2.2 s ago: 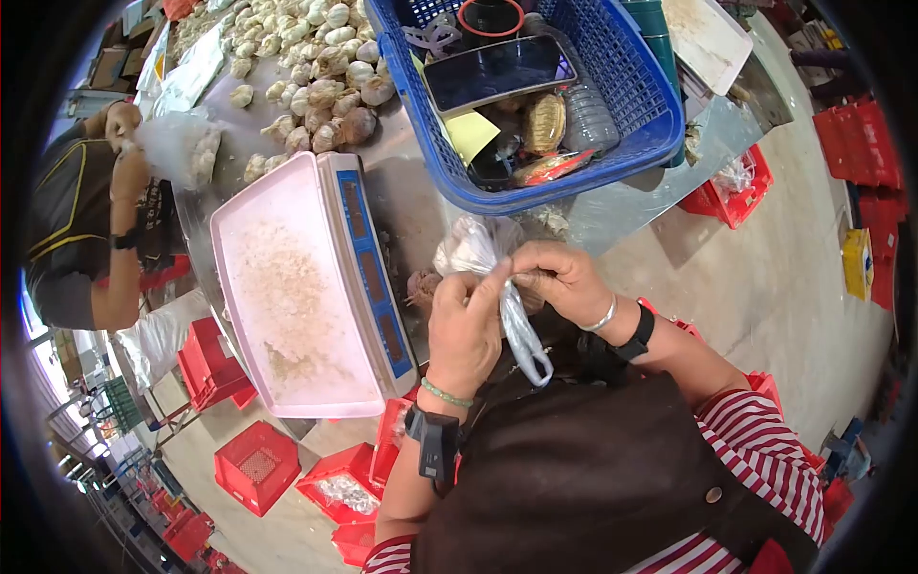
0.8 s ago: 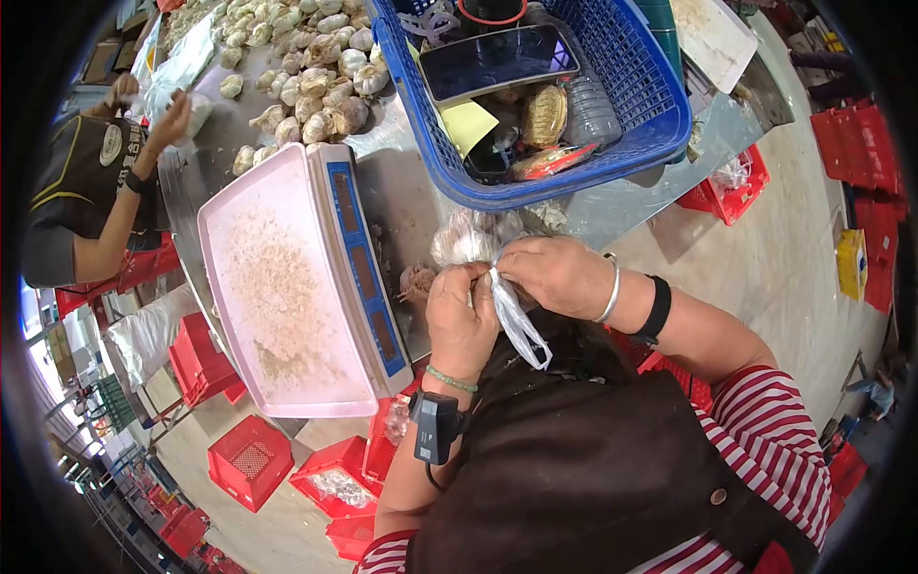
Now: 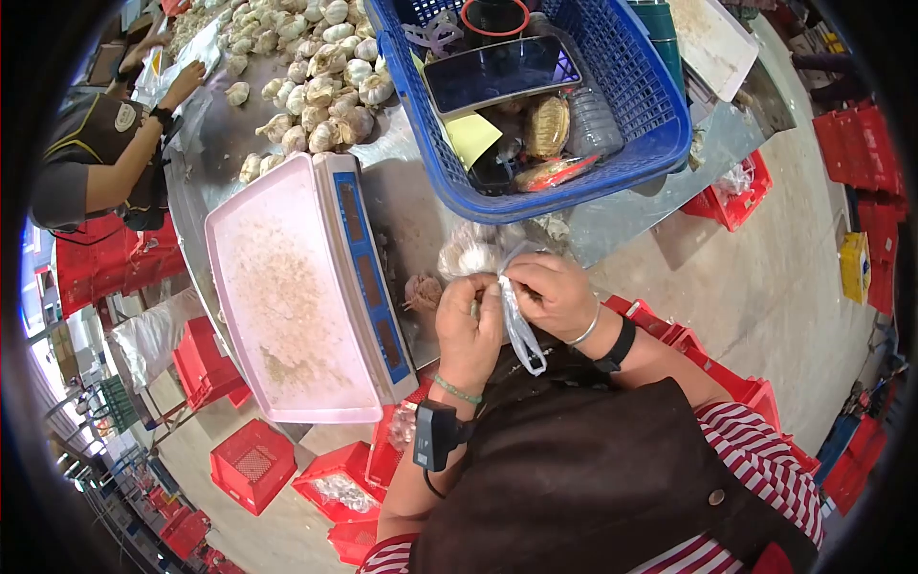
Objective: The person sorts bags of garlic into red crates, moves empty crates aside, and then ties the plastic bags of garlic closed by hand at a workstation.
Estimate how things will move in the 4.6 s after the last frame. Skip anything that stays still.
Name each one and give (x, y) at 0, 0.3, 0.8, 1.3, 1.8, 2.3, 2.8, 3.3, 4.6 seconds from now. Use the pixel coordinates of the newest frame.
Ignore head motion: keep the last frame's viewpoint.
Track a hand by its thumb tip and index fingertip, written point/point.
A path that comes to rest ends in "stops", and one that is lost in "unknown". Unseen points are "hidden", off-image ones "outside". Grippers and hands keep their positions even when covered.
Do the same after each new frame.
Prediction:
right hand: (515, 282)/(510, 270) (518, 295)/(515, 280) (522, 291)/(521, 286) (525, 280)/(533, 279) (524, 283)/(516, 273) (514, 281)/(516, 287) (524, 291)/(511, 283) (521, 291)/(519, 284) (524, 295)/(522, 289)

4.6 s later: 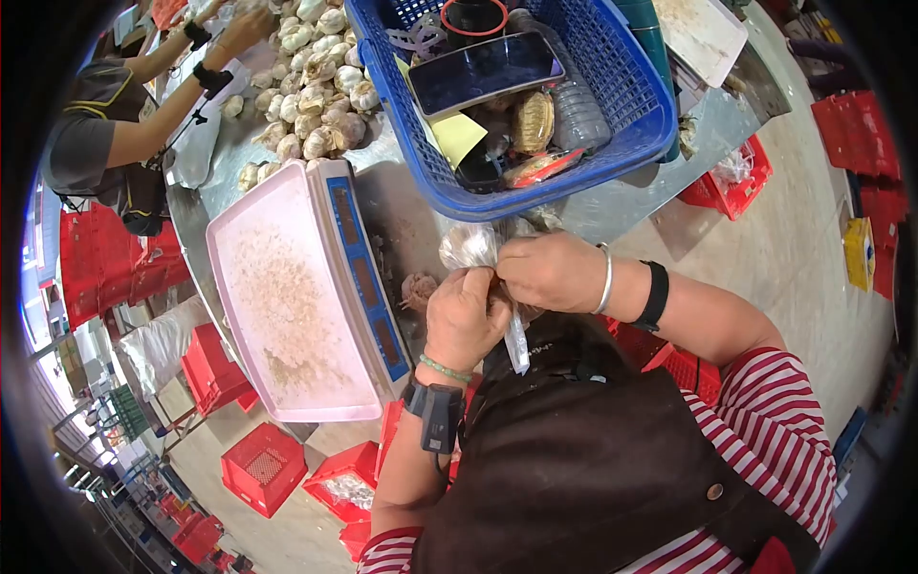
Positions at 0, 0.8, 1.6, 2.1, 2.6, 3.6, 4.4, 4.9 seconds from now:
right hand: (516, 290)/(513, 284) (517, 276)/(518, 265) (515, 268)/(513, 268) (525, 279)/(524, 273) (522, 288)/(523, 282) (526, 277)/(524, 266) (523, 291)/(520, 276) (526, 281)/(520, 268)

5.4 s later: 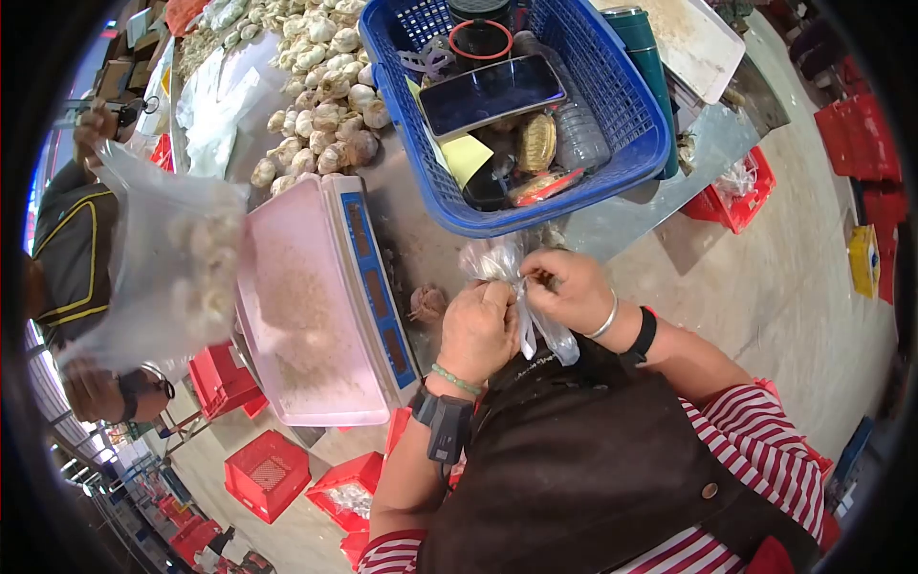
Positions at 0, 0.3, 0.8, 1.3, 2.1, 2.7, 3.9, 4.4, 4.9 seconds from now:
clear plastic bag of garlic: (505, 273) (505, 275) (506, 277) (511, 278) (517, 275) (526, 270) (531, 276) (521, 283) (505, 297)
left hand: (508, 308)/(508, 299) (505, 312)/(507, 302) (505, 312)/(507, 302) (507, 314)/(509, 306) (529, 296)/(524, 287) (533, 298)/(534, 291) (544, 302)/(547, 287) (504, 307)/(510, 296) (503, 313)/(505, 304)
right hand: (527, 283)/(522, 272) (533, 292)/(525, 289) (533, 285)/(531, 278) (536, 296)/(525, 288) (537, 278)/(536, 275) (554, 264)/(551, 258) (564, 279)/(549, 241) (583, 294)/(566, 262) (586, 373)/(581, 356)

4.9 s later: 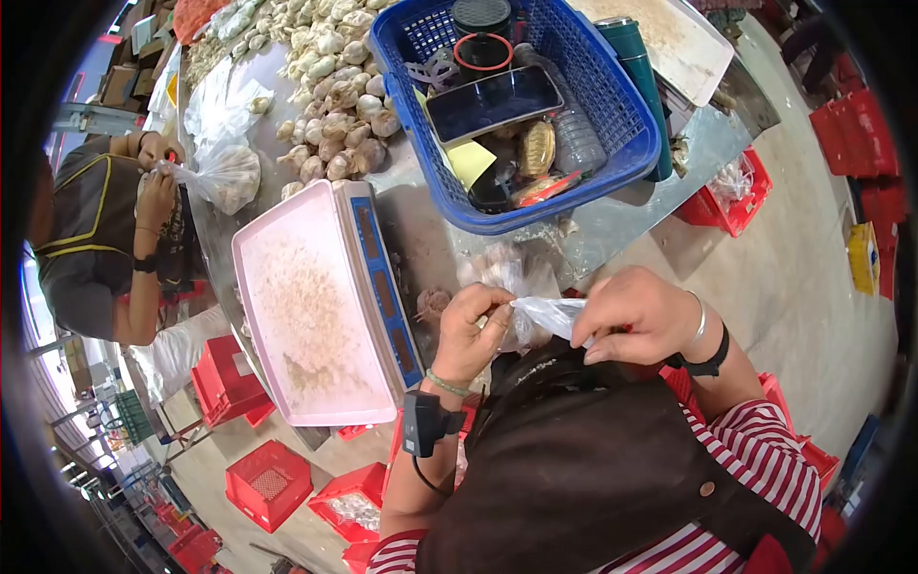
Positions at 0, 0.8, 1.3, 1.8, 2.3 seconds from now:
left hand: (507, 310)/(510, 301) (463, 299)/(474, 302) (522, 306)/(526, 282) (433, 292)/(449, 278) (496, 291)/(495, 263)
right hand: (589, 359)/(584, 343) (582, 270)/(584, 214) (559, 328)/(547, 235) (577, 264)/(582, 221) (513, 290)/(513, 279)

